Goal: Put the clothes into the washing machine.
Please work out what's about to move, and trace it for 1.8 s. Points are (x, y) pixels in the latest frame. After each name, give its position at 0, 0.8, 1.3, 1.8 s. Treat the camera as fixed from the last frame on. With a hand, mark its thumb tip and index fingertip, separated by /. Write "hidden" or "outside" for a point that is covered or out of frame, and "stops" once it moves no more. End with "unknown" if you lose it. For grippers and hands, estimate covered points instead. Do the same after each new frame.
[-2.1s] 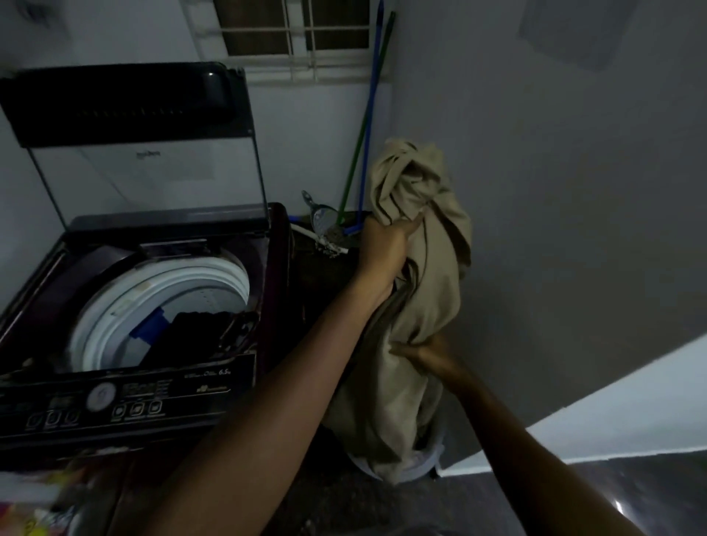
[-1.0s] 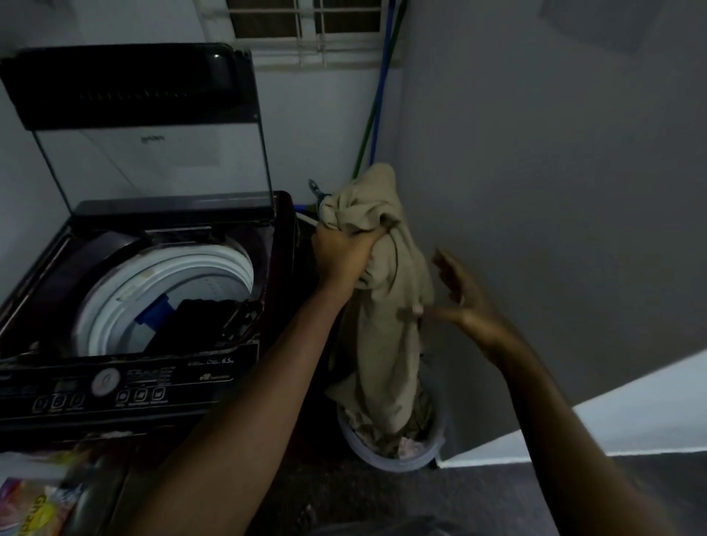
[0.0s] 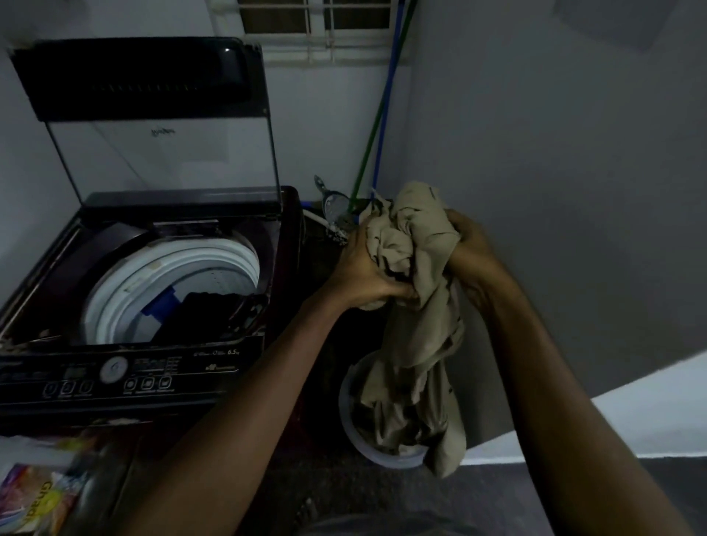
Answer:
khaki garment: (420, 304) (386, 250) (402, 275) (401, 287)
left hand: (423, 288)/(385, 224) (386, 201)/(375, 199) (340, 221)/(308, 208) (371, 256)/(338, 229)
right hand: (427, 234)/(423, 221) (362, 350)/(387, 287) (466, 267)/(459, 272) (451, 251)/(440, 246)

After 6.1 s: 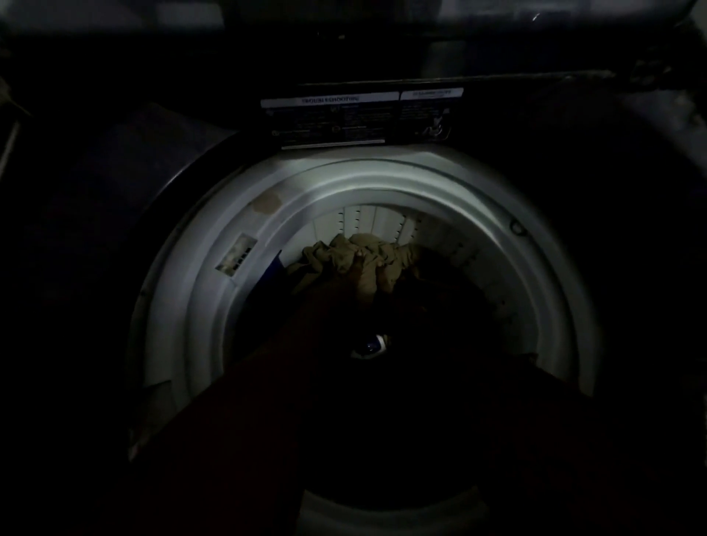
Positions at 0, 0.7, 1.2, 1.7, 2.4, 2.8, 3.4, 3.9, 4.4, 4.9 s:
khaki garment: hidden (363, 282) (353, 301) stops
khaki garment: hidden hidden (703, 453) (703, 453) (703, 453) (703, 453) (639, 419) outside hidden hidden

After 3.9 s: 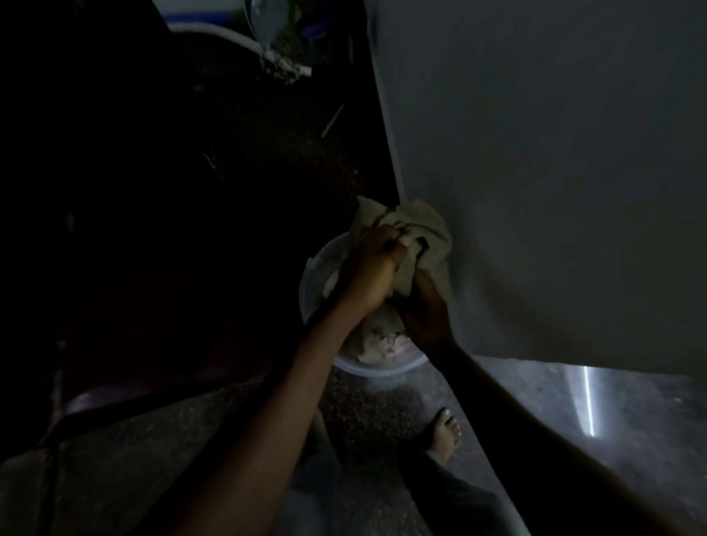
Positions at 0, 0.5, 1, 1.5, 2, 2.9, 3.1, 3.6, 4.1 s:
left hand: (408, 240)/(408, 252) (476, 282)/(379, 173) unknown
right hand: (389, 293)/(398, 275) (515, 94)/(459, 120) unknown

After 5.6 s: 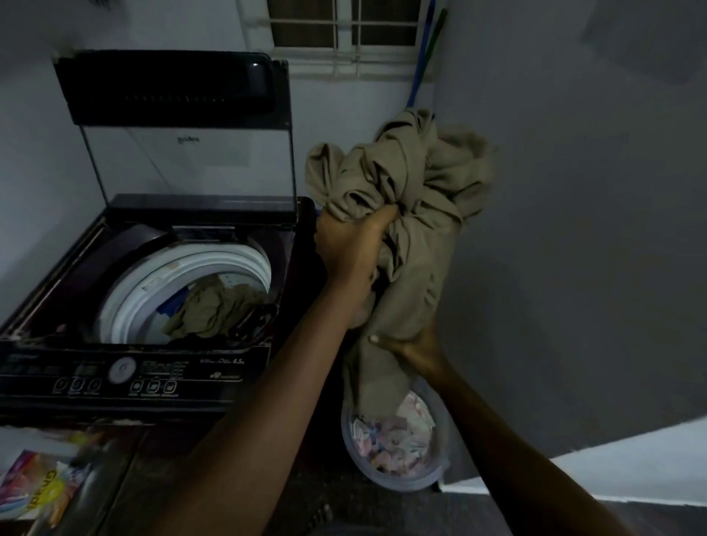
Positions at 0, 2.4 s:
khaki garment: (411, 227) (222, 235)
left hand: (394, 212)/(376, 204) (228, 222)/(180, 211)
right hand: (372, 335)/(406, 293) (273, 224)/(260, 218)

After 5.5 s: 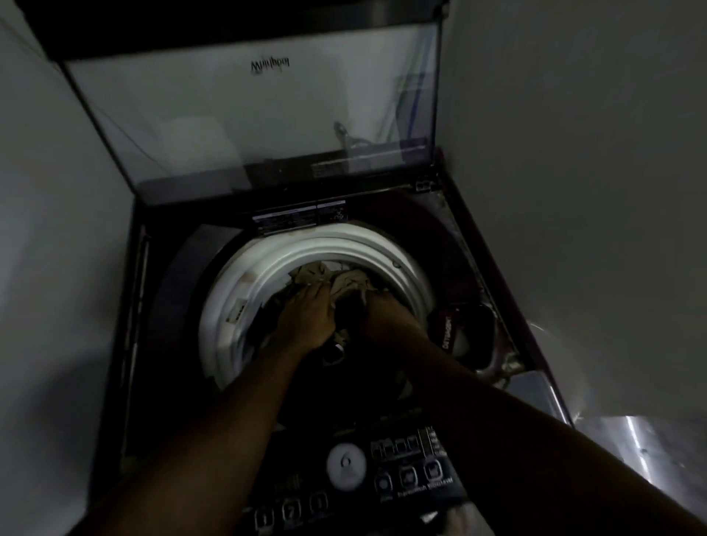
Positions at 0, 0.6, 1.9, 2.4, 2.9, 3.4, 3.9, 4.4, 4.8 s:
khaki garment: (331, 287) (328, 315) stops
pink and white patterned cloth: (489, 382) (489, 382) (489, 382) (489, 382) (492, 385) (551, 363) (574, 302) (615, 311) (603, 316)
left hand: (331, 302)/(326, 278) (484, 352)/(461, 325) (562, 389)/(547, 371) unknown
right hand: (351, 309)/(354, 295) (565, 362)/(546, 326) (607, 385)/(595, 365) unknown

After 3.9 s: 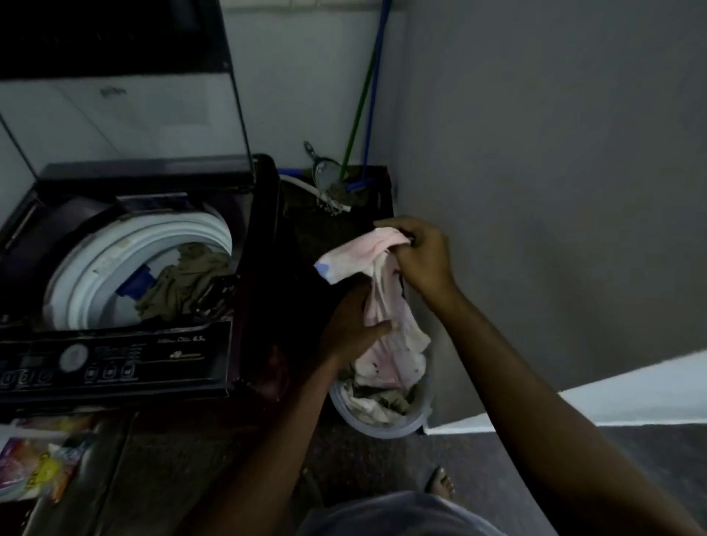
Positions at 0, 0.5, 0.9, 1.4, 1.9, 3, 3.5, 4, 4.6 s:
pink and white patterned cloth: (384, 304) (393, 309) (396, 316) (382, 305) (397, 311) (390, 285) (362, 267) (376, 233) (380, 279)
left hand: (393, 319)/(368, 286) (377, 222)/(385, 211) (379, 269)/(384, 189) (378, 205)/(382, 184) (402, 291)/(371, 224) (379, 271)/(367, 196) (364, 195)/(333, 176) (323, 180)/(281, 161) (383, 266)/(331, 198)
right hand: (396, 244)/(377, 224) (386, 277)/(386, 251) (387, 251)/(386, 251) (358, 317)/(373, 283) (384, 207)/(383, 187) (399, 209)/(392, 190) (408, 256)/(420, 216) (427, 280)/(439, 259) (377, 236)/(348, 207)

